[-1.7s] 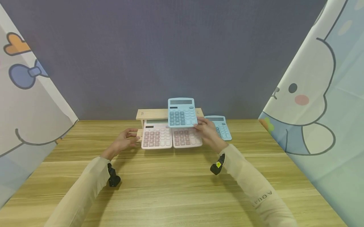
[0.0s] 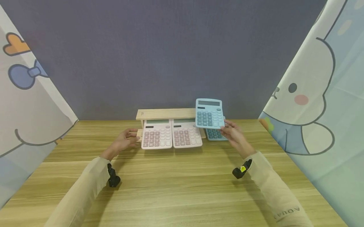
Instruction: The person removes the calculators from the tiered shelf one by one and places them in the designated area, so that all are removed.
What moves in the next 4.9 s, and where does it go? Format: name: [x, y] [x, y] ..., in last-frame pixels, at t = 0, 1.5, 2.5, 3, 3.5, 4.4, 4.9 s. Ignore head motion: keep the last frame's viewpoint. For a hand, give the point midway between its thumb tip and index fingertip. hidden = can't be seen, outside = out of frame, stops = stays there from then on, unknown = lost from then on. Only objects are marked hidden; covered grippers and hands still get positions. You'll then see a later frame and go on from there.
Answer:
light blue calculator: [209, 113] [225, 121] [235, 125] [239, 125] [243, 126] stops
right hand: [224, 125] [239, 132] [251, 135] [255, 135] [259, 137] stops

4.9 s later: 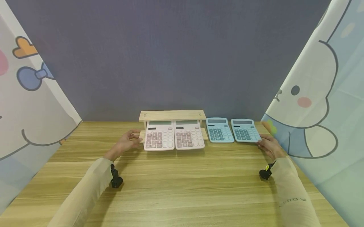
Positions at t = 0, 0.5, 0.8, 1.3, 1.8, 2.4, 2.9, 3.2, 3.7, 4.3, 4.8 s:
right hand: [262, 140] [261, 140] [260, 140] [261, 140] [260, 140] [260, 140] [261, 141] [260, 141] [262, 139] [253, 138] [243, 140]

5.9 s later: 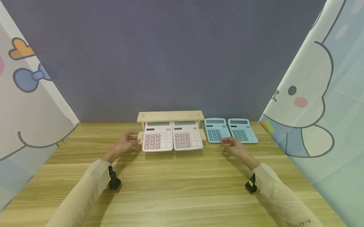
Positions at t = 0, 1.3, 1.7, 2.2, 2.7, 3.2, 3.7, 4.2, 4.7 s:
right hand: [223, 146] [203, 146] [202, 144] [201, 144] [201, 144] [202, 144] stops

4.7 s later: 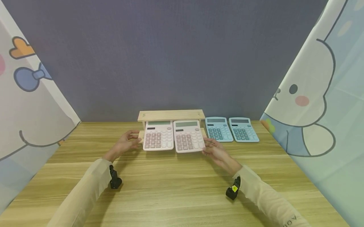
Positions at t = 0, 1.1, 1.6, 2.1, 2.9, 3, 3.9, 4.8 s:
pale pink calculator: [189, 137] [193, 137] [197, 137] [202, 139] [214, 141] [216, 141] [224, 145] [226, 149]
right hand: [204, 146] [208, 148] [213, 148] [219, 150] [230, 153] [232, 154] [241, 157] [244, 159]

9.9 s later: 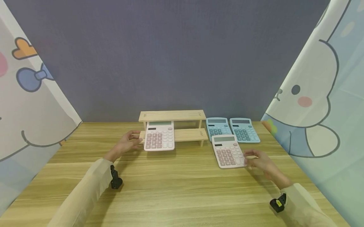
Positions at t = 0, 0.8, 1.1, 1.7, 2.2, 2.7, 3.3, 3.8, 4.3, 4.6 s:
right hand: [247, 159] [229, 157] [222, 157] [211, 156] [201, 154] [190, 154] [176, 149] [172, 147] stops

